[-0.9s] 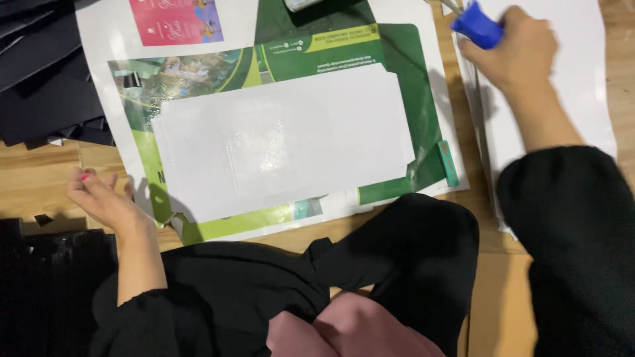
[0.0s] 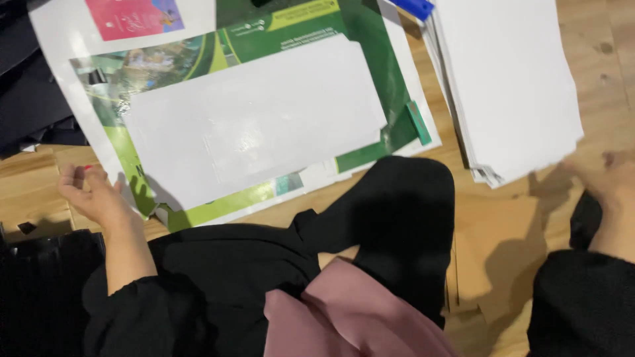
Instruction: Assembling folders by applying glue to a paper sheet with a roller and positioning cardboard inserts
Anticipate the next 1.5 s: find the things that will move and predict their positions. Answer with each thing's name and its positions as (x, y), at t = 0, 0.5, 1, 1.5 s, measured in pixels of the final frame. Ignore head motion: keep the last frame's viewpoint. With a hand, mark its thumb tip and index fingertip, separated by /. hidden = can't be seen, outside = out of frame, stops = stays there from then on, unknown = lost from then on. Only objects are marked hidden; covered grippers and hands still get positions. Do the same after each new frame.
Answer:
brown cardboard insert: (498, 253) (500, 249) (407, 195) (241, 99)
left hand: (88, 174)/(79, 168) (87, 182)/(85, 175) (145, 157)/(159, 149) (169, 112)/(200, 108)
right hand: (560, 161)/(599, 159) (511, 232)/(544, 235) unknown

